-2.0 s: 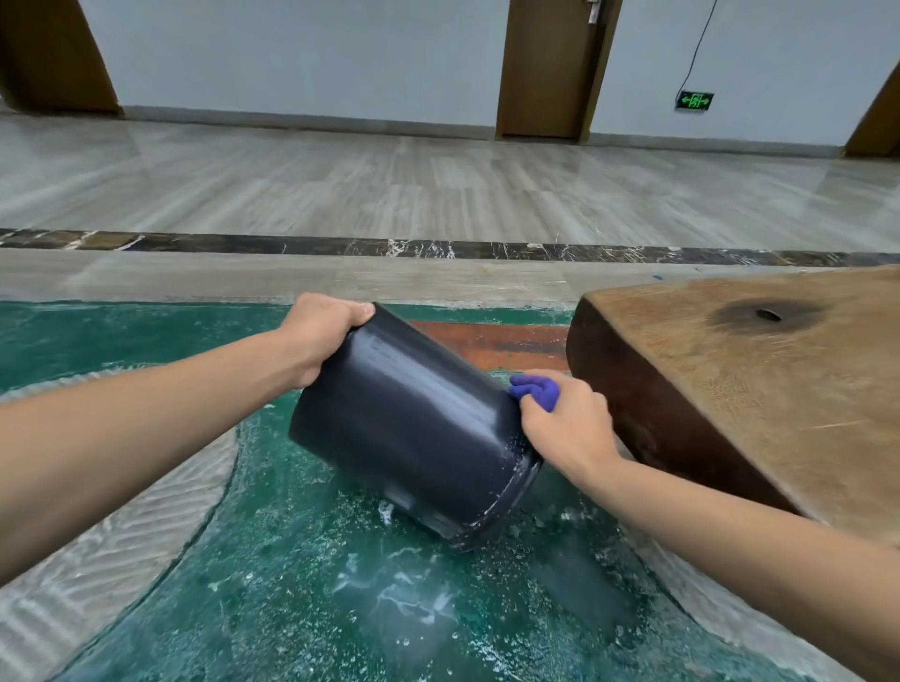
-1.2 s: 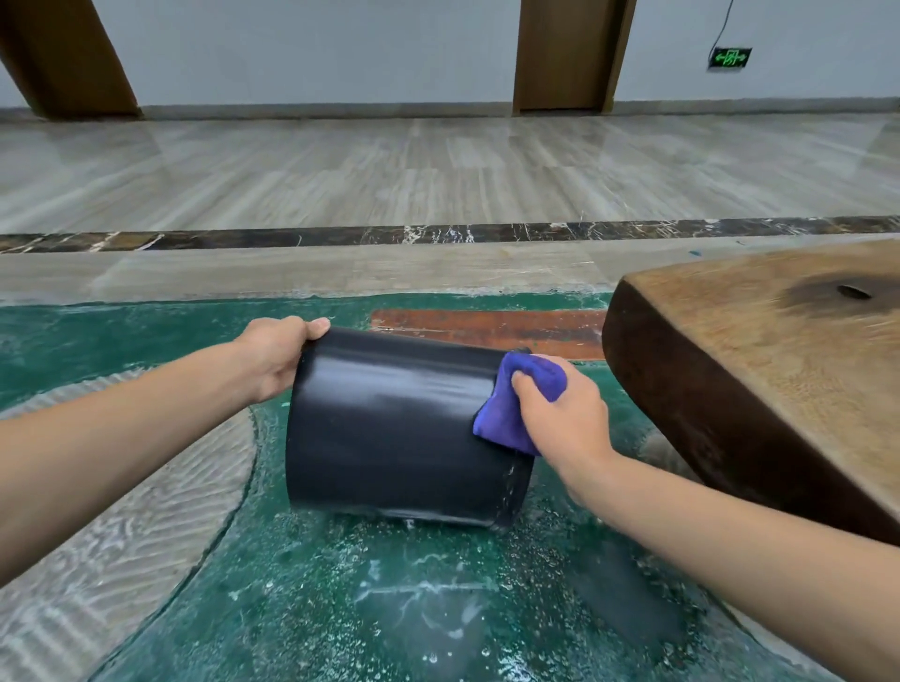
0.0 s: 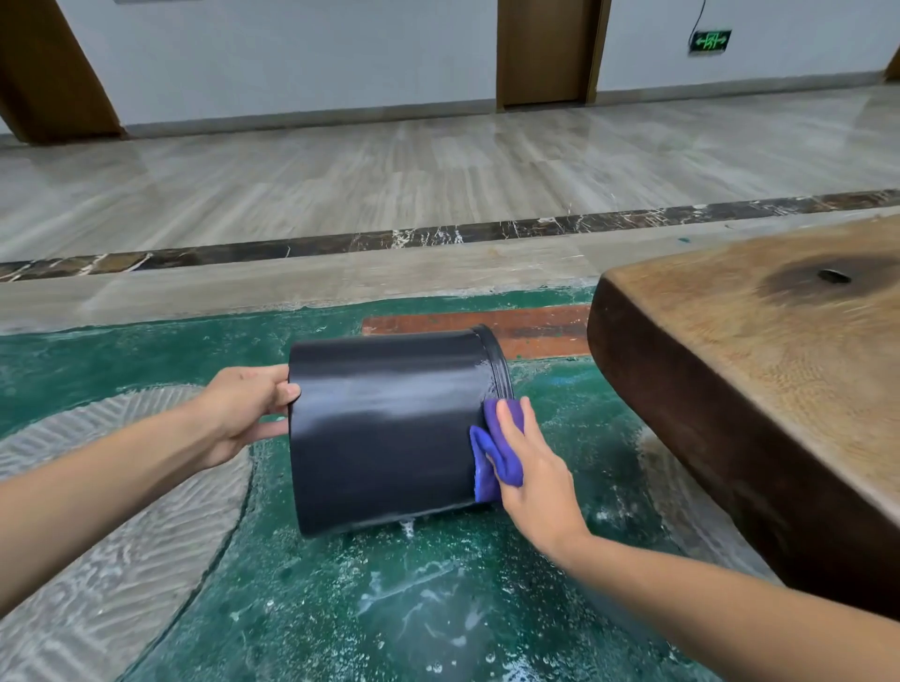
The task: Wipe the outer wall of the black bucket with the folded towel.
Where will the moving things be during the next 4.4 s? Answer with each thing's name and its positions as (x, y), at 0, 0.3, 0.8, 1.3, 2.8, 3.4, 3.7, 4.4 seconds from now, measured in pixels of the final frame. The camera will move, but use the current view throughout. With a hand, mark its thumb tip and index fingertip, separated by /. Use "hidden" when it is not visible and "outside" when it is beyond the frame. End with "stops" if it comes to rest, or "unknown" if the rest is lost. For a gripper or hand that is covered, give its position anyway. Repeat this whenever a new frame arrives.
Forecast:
black bucket: (397, 430) (397, 431) (396, 430) (420, 395) (377, 439) (410, 386) (402, 384) (385, 364)
purple towel: (495, 449) (517, 467) (475, 394) (519, 408) (481, 487) (519, 406) (511, 386) (473, 383)
left hand: (295, 397)/(316, 378) (294, 393)/(298, 373) (291, 395)/(311, 378) (338, 382)/(346, 374) (292, 402)/(295, 394) (334, 407)/(341, 403) (333, 373)/(298, 400) (309, 333)/(319, 342)
right hand: (507, 477)/(495, 402) (520, 472)/(502, 421) (469, 394)/(474, 349) (511, 407)/(522, 369) (473, 486)/(470, 458) (509, 398)/(512, 382) (499, 379)/(499, 357) (461, 388)/(484, 347)

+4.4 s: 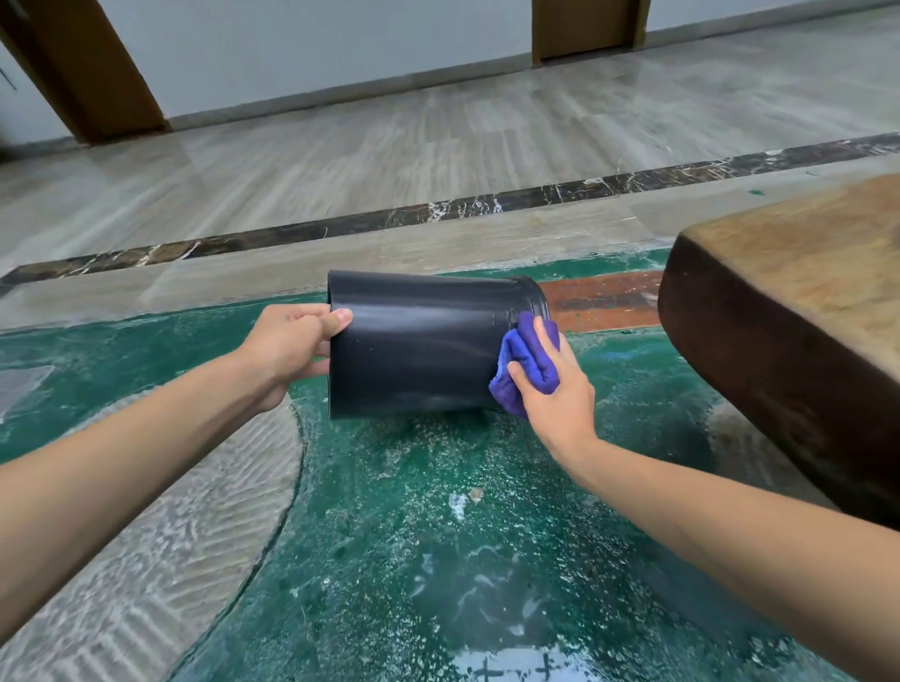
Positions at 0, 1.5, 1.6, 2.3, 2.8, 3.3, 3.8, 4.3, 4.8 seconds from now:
black bucket: (429, 345) (400, 418) (394, 412) (395, 390) (396, 398) (395, 407) (394, 393) (386, 383) (376, 387)
purple towel: (523, 363) (519, 390) (509, 394) (503, 418) (508, 388) (502, 386) (500, 431) (491, 413) (493, 375)
left hand: (349, 315)/(360, 324) (310, 362)/(333, 361) (307, 355)/(331, 350) (332, 342)/(339, 351) (294, 386)/(308, 379) (301, 393)/(293, 402) (307, 369)/(309, 369) (294, 353)/(300, 353) (281, 381)/(281, 394)
right hand: (510, 368)/(534, 323) (511, 386)/(510, 355) (502, 387)/(505, 348) (498, 417)/(500, 379) (504, 386)/(501, 355) (504, 384)/(492, 355) (492, 432)/(507, 377) (485, 425)/(494, 363) (486, 382)/(480, 333)

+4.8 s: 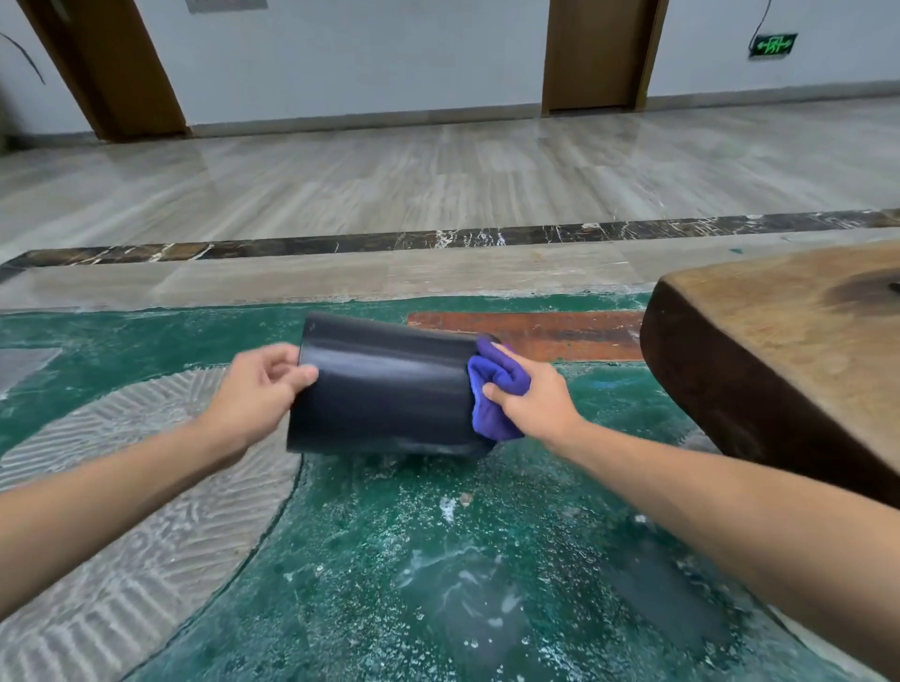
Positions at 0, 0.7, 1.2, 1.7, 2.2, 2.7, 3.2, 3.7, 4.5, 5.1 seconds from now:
black bucket: (394, 387) (399, 387) (391, 385) (412, 383) (430, 391) (491, 457) (448, 479) (425, 474) (442, 491) (468, 506)
purple towel: (495, 387) (503, 351) (506, 486) (555, 414) (439, 351) (518, 329) (524, 361) (518, 360) (554, 400) (599, 505)
left hand: (312, 374)/(312, 385) (319, 342)/(332, 342) (321, 329)/(336, 329) (354, 331)/(375, 323) (417, 363)/(443, 353) (437, 451)/(513, 414) (328, 450)/(377, 478) (320, 443)/(330, 452) (332, 455)/(297, 482) (350, 441)/(318, 450)
right hand: (489, 392)/(486, 350) (497, 350)/(494, 332) (507, 487)/(482, 460) (542, 390)/(545, 387) (427, 341)/(422, 310) (494, 309)/(510, 324) (509, 355)/(510, 342) (486, 350)/(515, 334) (525, 400)/(557, 387) (567, 472)/(601, 476)

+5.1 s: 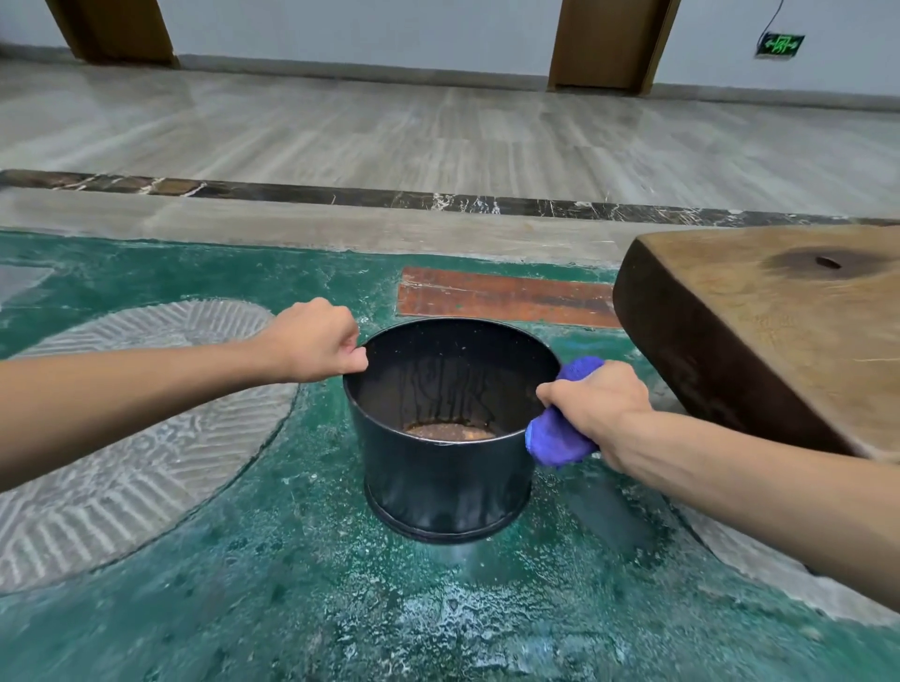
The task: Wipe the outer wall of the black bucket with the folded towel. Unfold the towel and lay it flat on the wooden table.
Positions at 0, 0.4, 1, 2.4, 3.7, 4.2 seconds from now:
black bucket: (450, 429) (461, 412) stops
purple towel: (562, 419) (586, 383) outside hidden hidden hidden
left hand: (357, 353)/(329, 356) (373, 315)/(345, 334) outside unknown
right hand: (539, 391)/(566, 398) (568, 342)/(583, 337) outside unknown

